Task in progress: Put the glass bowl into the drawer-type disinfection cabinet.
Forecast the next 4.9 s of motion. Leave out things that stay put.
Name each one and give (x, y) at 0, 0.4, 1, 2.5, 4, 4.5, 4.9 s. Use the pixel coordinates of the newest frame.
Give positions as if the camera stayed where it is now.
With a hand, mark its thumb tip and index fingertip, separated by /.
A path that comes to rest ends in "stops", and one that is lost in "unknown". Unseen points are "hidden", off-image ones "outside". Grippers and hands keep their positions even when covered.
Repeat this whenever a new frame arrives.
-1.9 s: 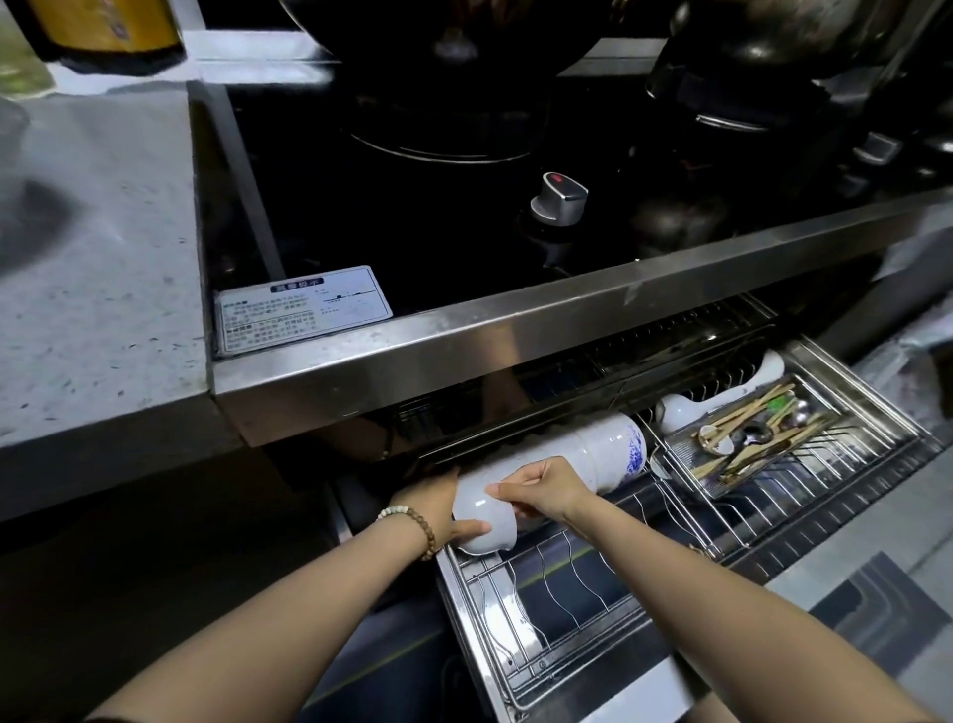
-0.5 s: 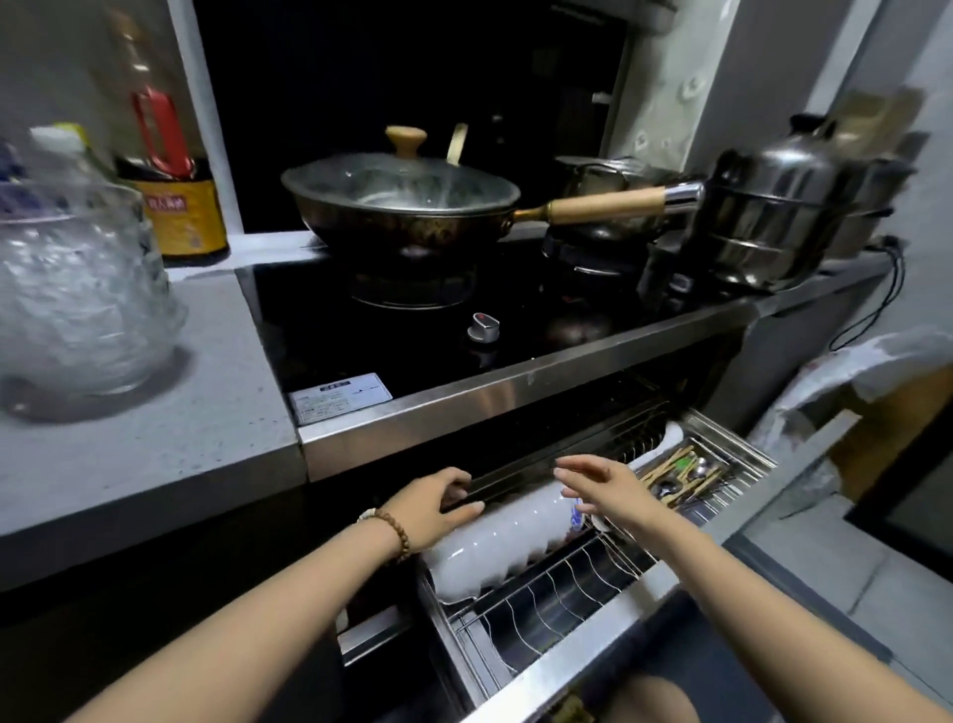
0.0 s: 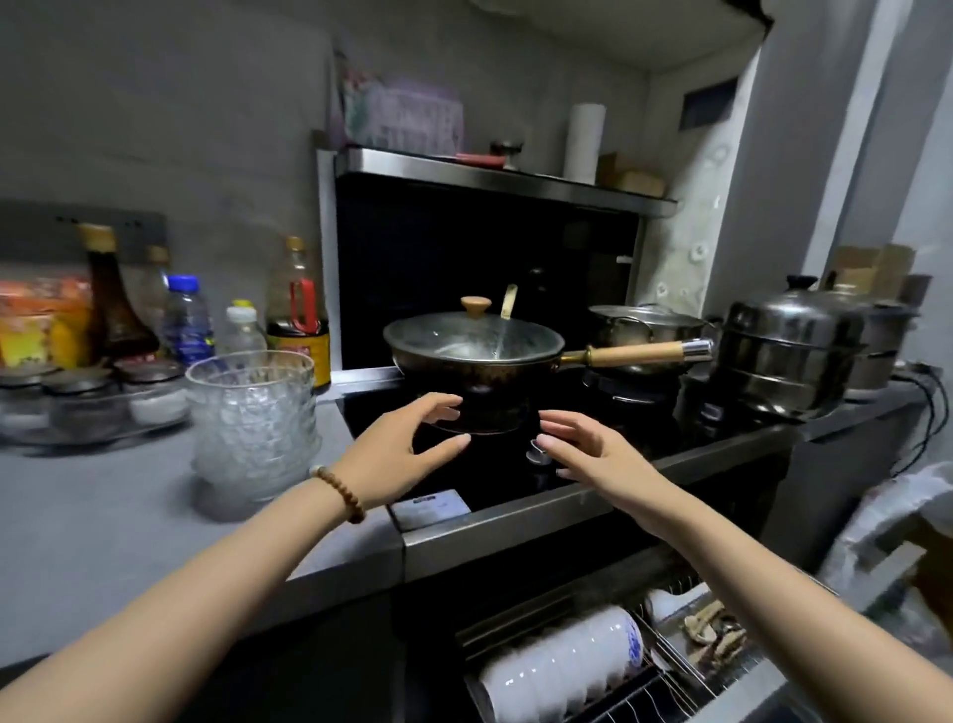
patterned glass bowl: (252, 391) (252, 391) (244, 384) (429, 380) outside outside outside
left hand: (468, 437)/(467, 398) (281, 375)/(269, 331) (230, 385)/(199, 357) (409, 354)/(404, 324) outside/(500, 683) outside/(503, 688) outside/(503, 693)
right hand: (539, 438)/(532, 413) (370, 382)/(384, 347) (253, 387)/(273, 350) (447, 372)/(431, 404) (539, 716)/outside outside outside

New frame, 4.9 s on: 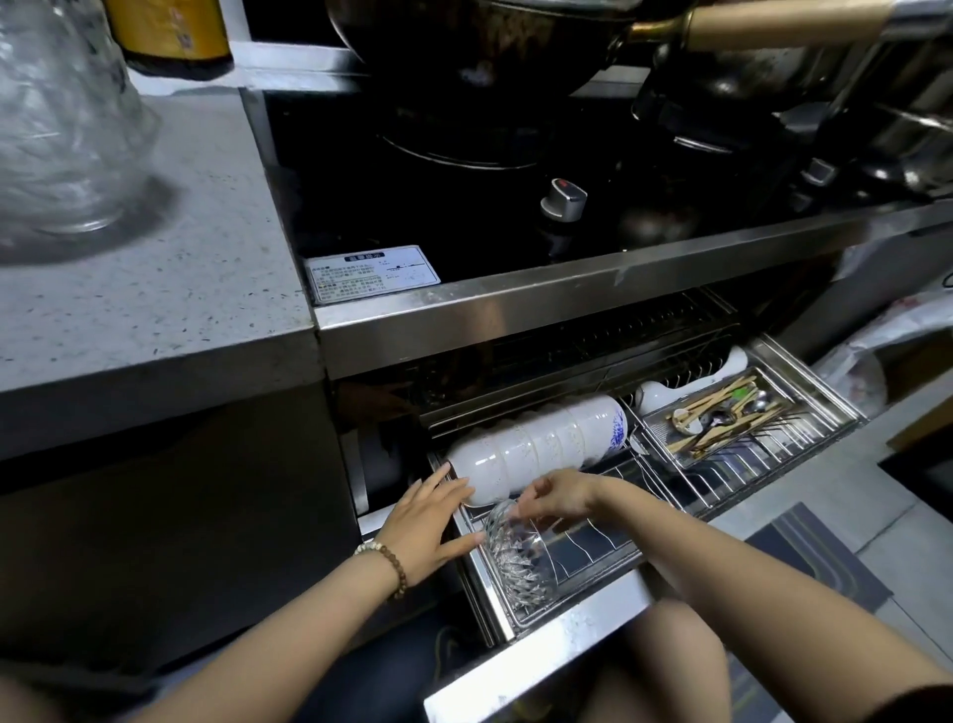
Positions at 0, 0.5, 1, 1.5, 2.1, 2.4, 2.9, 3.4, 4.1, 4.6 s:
patterned glass bowl: (48, 75) (48, 75) (48, 75) (48, 75) (17, 31) outside outside (612, 348) (593, 490) (564, 529)
left hand: (485, 530)/(476, 480) (508, 434)/(507, 383) (219, 69)/outside outside outside outside outside (634, 301)/(591, 310) (553, 489)/(516, 436) (539, 549)/(491, 442)
right hand: (511, 516)/(516, 521) (602, 404)/(591, 367) (388, 130)/(409, 7) outside outside outside outside/(217, 11) (647, 346)/(602, 345) (593, 463)/(585, 476) (560, 489)/(556, 496)

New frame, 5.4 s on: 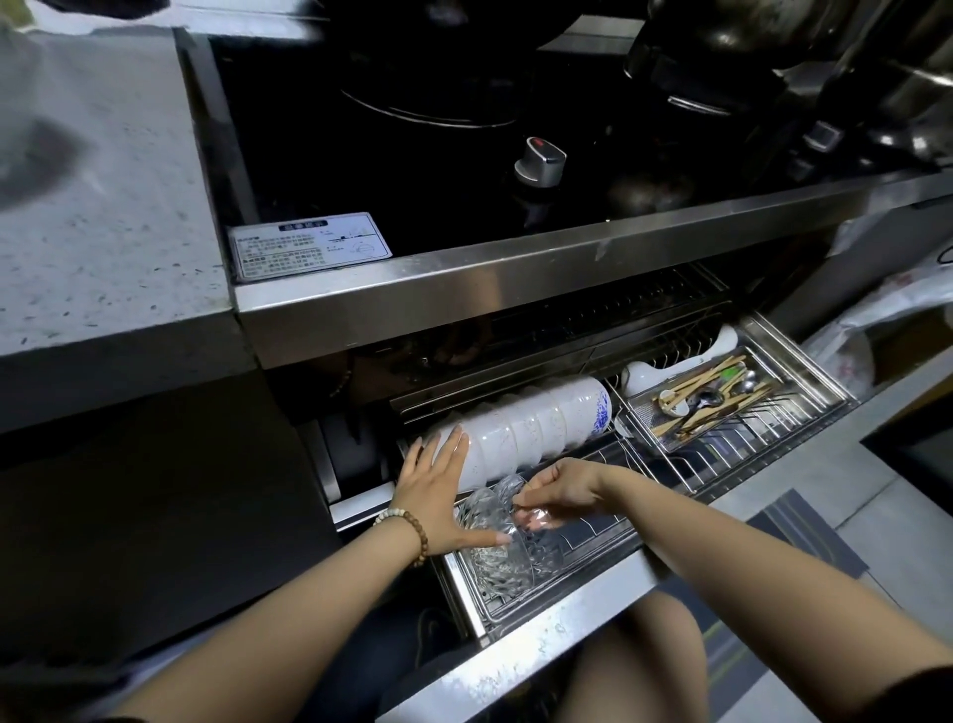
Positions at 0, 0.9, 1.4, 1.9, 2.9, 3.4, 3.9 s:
patterned glass bowl: outside outside outside outside hidden outside (683, 373)
left hand: (510, 539)/(464, 424) (542, 379)/(542, 309) outside outside unknown
right hand: (515, 501)/(520, 512) (618, 361)/(614, 308) (263, 48)/outside outside unknown

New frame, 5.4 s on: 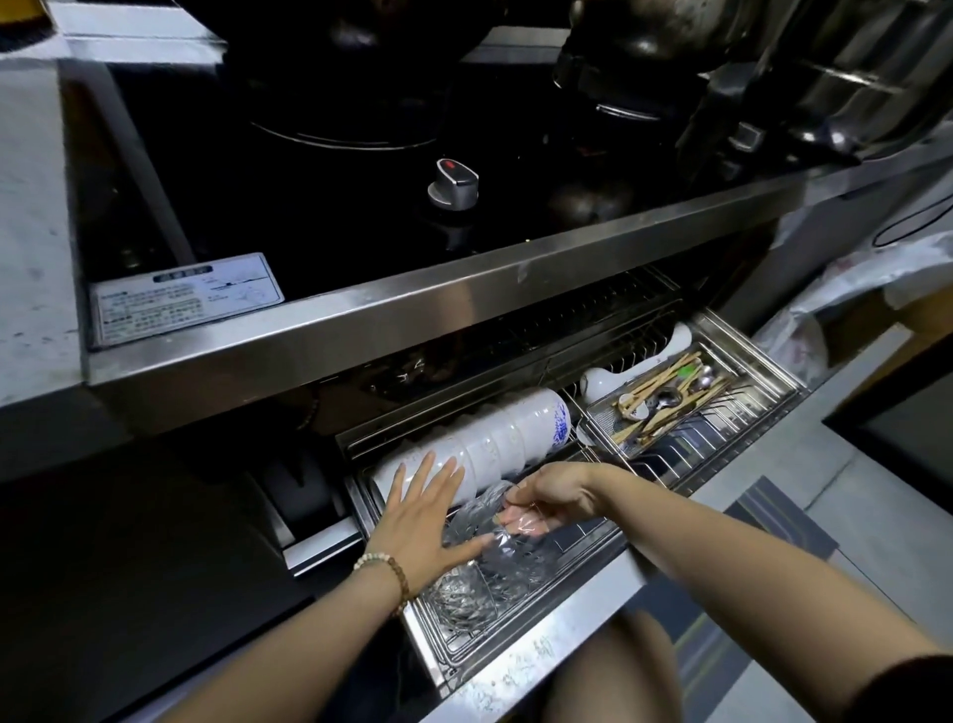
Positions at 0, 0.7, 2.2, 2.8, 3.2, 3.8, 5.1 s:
patterned glass bowl: outside outside outside outside outside hidden (592, 456)
left hand: (494, 535)/(462, 457) (491, 531)/(462, 459) outside outside outside unknown
right hand: (509, 496)/(504, 509) (513, 507)/(516, 516) outside outside outside unknown

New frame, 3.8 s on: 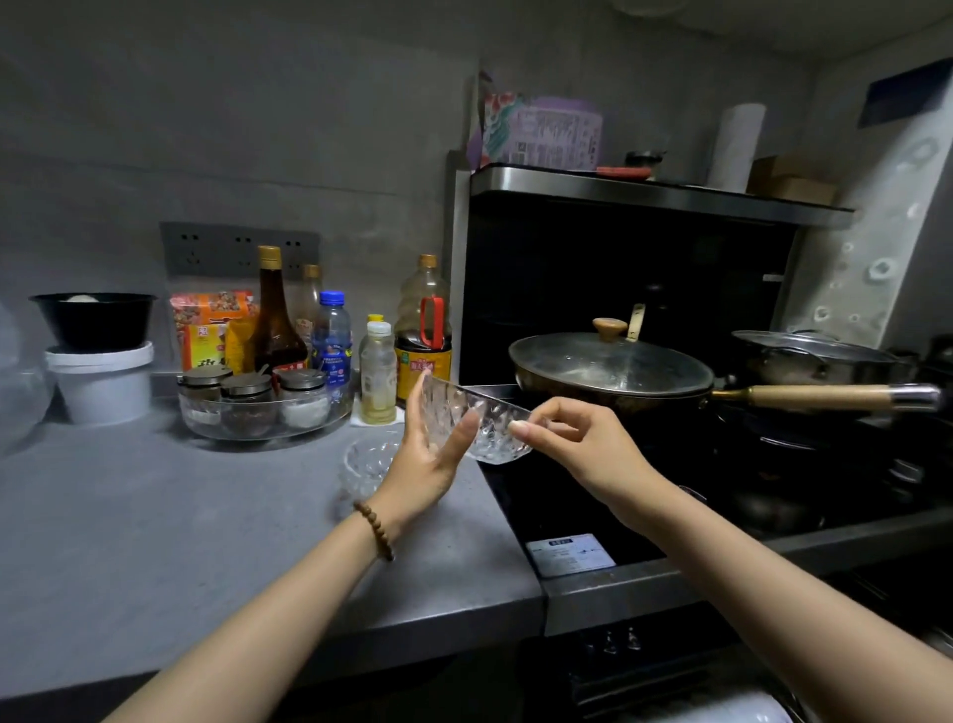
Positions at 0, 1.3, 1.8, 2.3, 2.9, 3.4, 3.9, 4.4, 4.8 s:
patterned glass bowl: (479, 422) outside outside outside outside outside outside stops
left hand: (484, 422)/(433, 362) (806, 719)/(758, 705) outside outside outside outside (783, 707)/(768, 668) (644, 469)/(636, 439) (437, 456)/(425, 426)
right hand: (507, 430)/(520, 440) outside outside outside outside outside (856, 704)/(844, 672) (701, 515)/(687, 471) (499, 480)/(493, 435)

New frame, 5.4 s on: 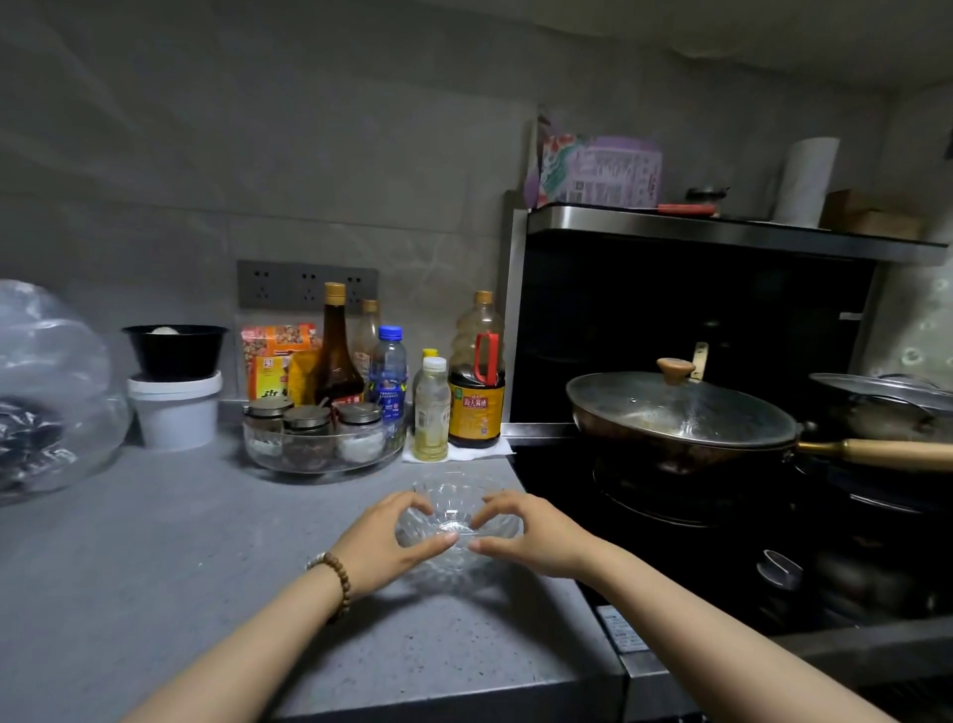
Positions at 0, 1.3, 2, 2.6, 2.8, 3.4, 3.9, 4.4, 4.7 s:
patterned glass bowl: (456, 519) (920, 621) outside outside outside outside outside stops
left hand: (458, 539)/(440, 515) (946, 611)/(872, 582) outside outside outside outside outside outside/(939, 676) (782, 578)/(761, 506)
right hand: (466, 541)/(468, 524) outside/(945, 619) outside outside outside outside outside outside (863, 611)/(849, 536)

